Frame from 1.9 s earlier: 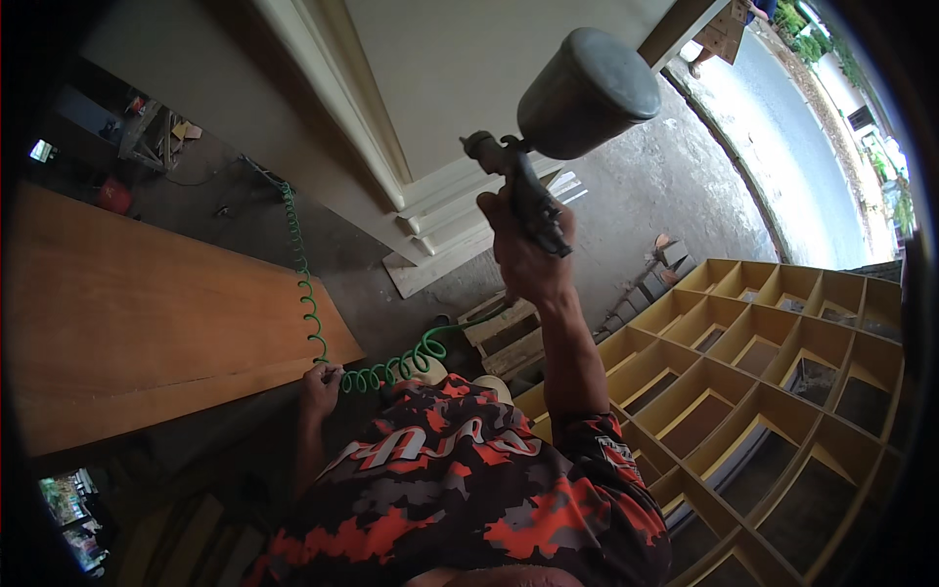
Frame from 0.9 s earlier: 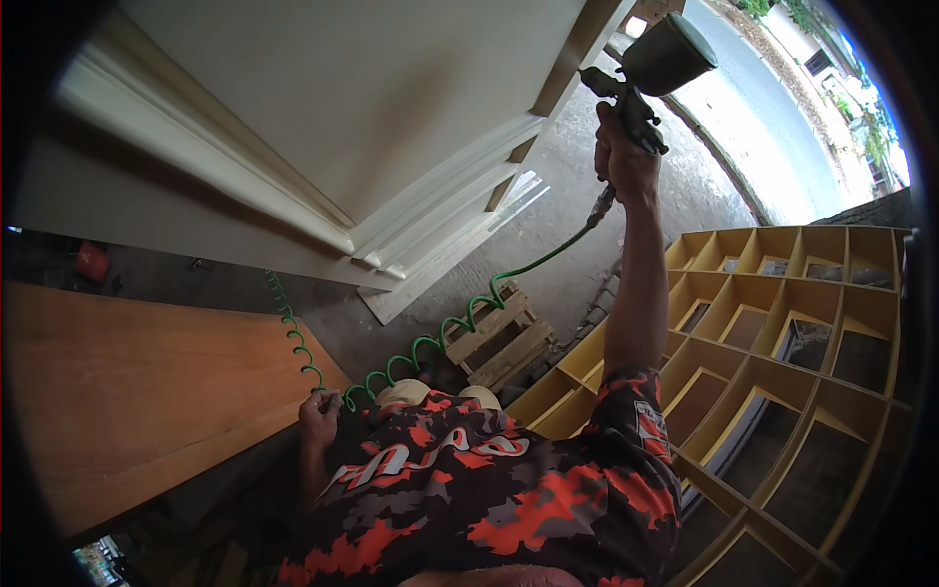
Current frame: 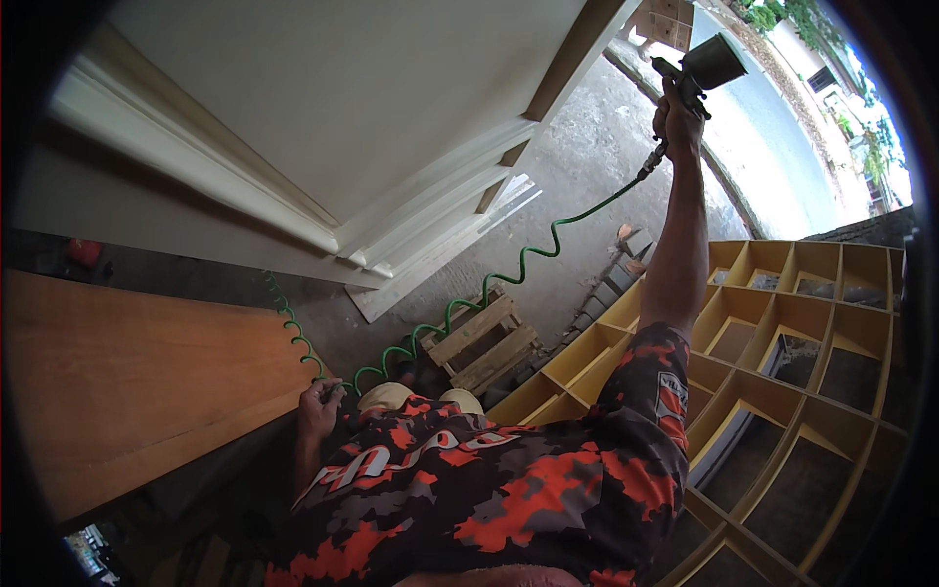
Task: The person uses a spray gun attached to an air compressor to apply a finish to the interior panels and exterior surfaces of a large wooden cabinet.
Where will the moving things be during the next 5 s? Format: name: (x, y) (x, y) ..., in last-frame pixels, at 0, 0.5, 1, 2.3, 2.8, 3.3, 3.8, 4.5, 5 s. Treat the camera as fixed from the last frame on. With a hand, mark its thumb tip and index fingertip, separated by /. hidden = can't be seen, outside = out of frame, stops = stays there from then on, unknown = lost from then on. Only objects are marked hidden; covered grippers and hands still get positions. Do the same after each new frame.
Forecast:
metal spray gun with paint cup: (688, 81) (667, 84) (602, 103) (320, 280) (385, 230) (507, 160) (582, 125) (668, 102) (684, 89)
green coiled air hose: (358, 379) (360, 381) (348, 388) (330, 411) (330, 410) (330, 406) (334, 399) (342, 390) (356, 385)
left hand: (339, 389)/(339, 383) (340, 389)/(340, 383) (333, 393)/(332, 388) (320, 403)/(317, 400) (320, 402)/(319, 400) (319, 402)/(319, 401) (322, 398)/(322, 398) (325, 398)/(325, 394) (334, 396)/(335, 392)
right hand: (664, 79)/(669, 102) (634, 94)/(638, 110) (567, 124)/(573, 142) (312, 349)/(327, 334) (357, 301)/(379, 292) (462, 208)/(481, 220) (550, 152)/(557, 169) (640, 109)/(647, 139) (661, 90)/(665, 112)

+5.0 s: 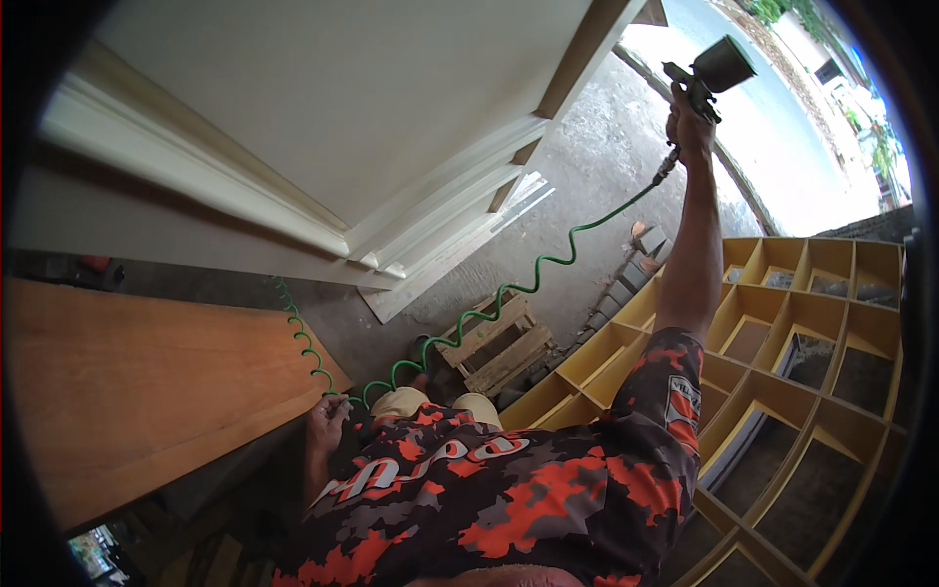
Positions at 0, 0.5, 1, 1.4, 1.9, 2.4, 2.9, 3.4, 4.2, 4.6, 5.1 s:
metal spray gun with paint cup: (697, 82) (673, 86) (611, 102) (544, 144) (424, 224) (344, 304) (375, 278) (478, 196) (607, 130) (655, 107) (678, 91)
green coiled air hose: (367, 392) (364, 393) (352, 404) (344, 411) (339, 419) (340, 423) (340, 422) (340, 413) (345, 402) (353, 392) (366, 385)
left hand: (345, 403)/(346, 398) (344, 404)/(344, 398) (335, 408)/(336, 403) (330, 410)/(329, 406) (329, 413)/(328, 411) (328, 414)/(326, 411) (329, 413)/(327, 412) (329, 409)/(328, 407) (330, 402)/(331, 402) (337, 397)/(339, 393) (346, 395)/(347, 390)
right hand: (673, 84)/(678, 106) (649, 95)/(653, 113) (583, 125)/(589, 144) (505, 186)/(512, 199) (392, 288)/(411, 287) (329, 359)/(349, 351) (357, 342)/(375, 336) (443, 252)/(462, 261) (578, 156)/(584, 169) (627, 127)/(633, 151) (653, 99)/(658, 120)

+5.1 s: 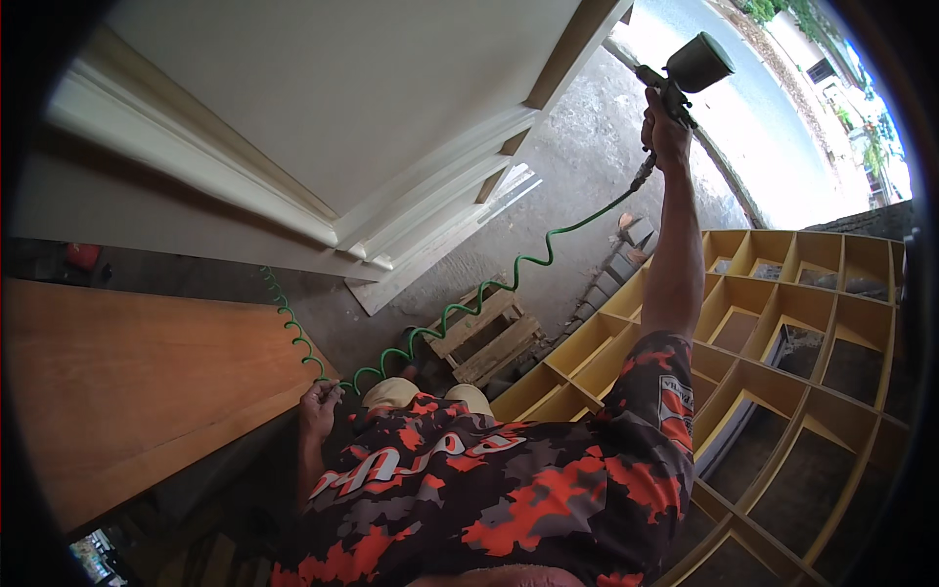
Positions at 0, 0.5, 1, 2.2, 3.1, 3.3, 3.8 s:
metal spray gun with paint cup: (672, 87) (677, 85) (630, 92) (404, 216) (326, 266) (392, 221) (526, 145)
green coiled air hose: (357, 379) (365, 377) (353, 383) (333, 407) (329, 412) (329, 408) (330, 400)
left hand: (337, 389)/(337, 383) (342, 390)/(342, 384) (335, 391)/(336, 386) (320, 402)/(319, 400) stops
right hand: (647, 93)/(652, 114) (652, 90)/(655, 108) (602, 112)/(606, 126) (373, 281)/(397, 282) (326, 342)/(336, 321) (371, 287)/(388, 277) (487, 192)/(500, 198)

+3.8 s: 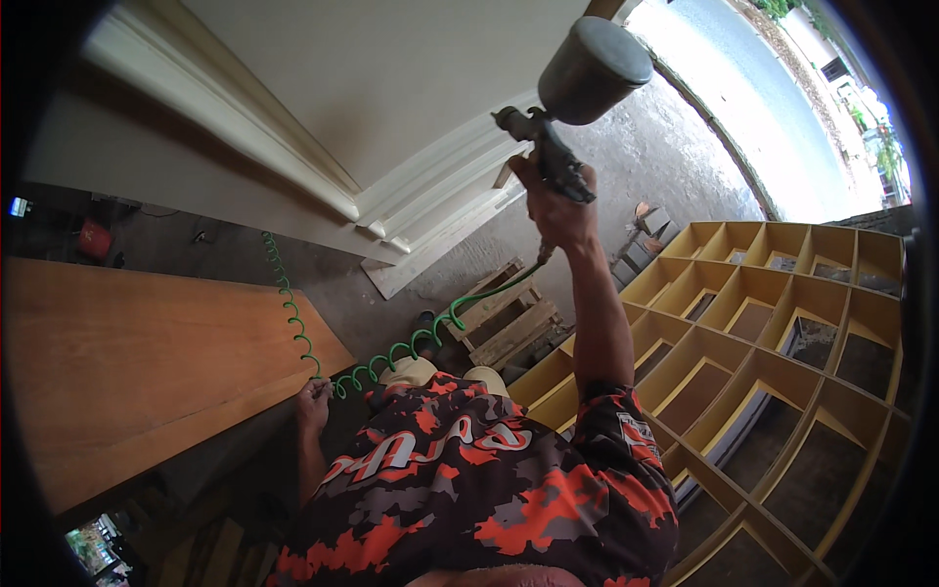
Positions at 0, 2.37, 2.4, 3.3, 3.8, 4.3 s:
metal spray gun with paint cup: (547, 119) (586, 93) (580, 96) (392, 241) (348, 288) (453, 203)
green coiled air hose: (342, 386) (359, 374) (357, 375) (342, 395) stops
right hand: (508, 166)/(520, 173) (559, 121)/(568, 134) (554, 125)/(562, 138) (370, 298)/(392, 296) (352, 343)/(364, 326) (423, 263)/(448, 264)

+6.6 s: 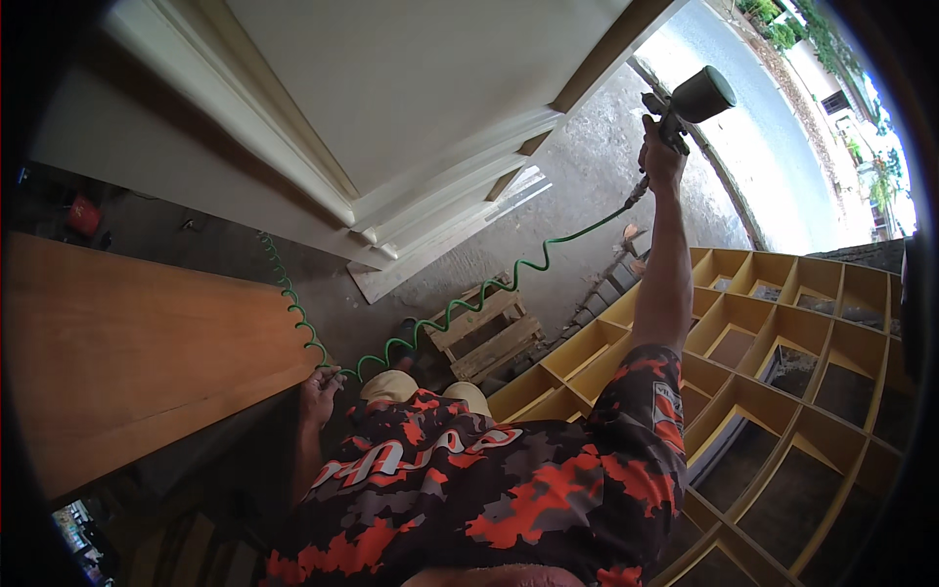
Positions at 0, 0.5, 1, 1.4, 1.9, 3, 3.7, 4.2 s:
metal spray gun with paint cup: (673, 112) (608, 117) (551, 161) (468, 209) (382, 285) (502, 186) (599, 141) (648, 121)
green coiled air hose: (359, 365) (346, 374) (334, 382) (326, 388) (323, 395) (328, 387) (342, 378) (348, 374)
left hand: (338, 377)/(339, 369) (330, 380)/(330, 373) (320, 384)/(321, 378) (314, 386)/(313, 381) (311, 389)/(310, 384) (314, 386)/(315, 381) (327, 381)/(327, 375) (330, 381)/(331, 374)
right hand: (644, 119)/(647, 136) (581, 139)/(586, 154) (512, 193)/(519, 202) (428, 257)/(450, 265) (350, 328)/(370, 324) (463, 237)/(483, 244) (565, 168)/(573, 179) (618, 140)/(624, 154)

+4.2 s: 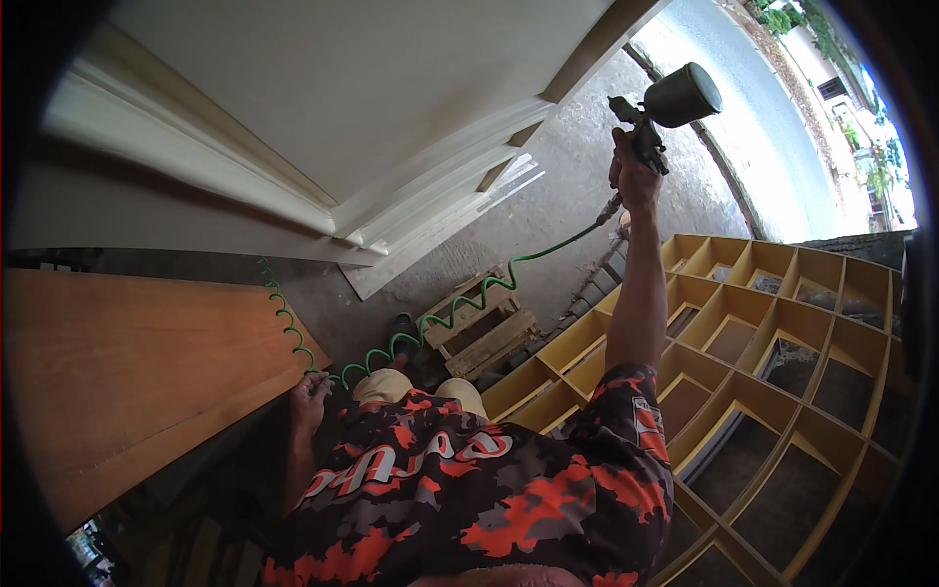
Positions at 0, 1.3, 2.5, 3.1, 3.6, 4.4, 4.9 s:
metal spray gun with paint cup: (646, 114) (644, 113) (445, 204) (336, 322) (351, 294) (531, 173) (627, 140)
green coiled air hose: (345, 374) (350, 372) (323, 389) (317, 394) (316, 397) (322, 385) (330, 379)
left hand: (327, 382)/(327, 375) (329, 382)/(331, 372) (312, 388)/(311, 382) (306, 391)/(305, 384) (305, 391)/(305, 385) (310, 385)/(310, 379) (316, 384)/(315, 377)
right hand: (614, 133)/(620, 149) (615, 130)/(616, 144) (415, 253)/(437, 261) (350, 358)/(342, 333) (354, 339)/(359, 323) (496, 212)/(511, 224) (595, 162)/(597, 175)

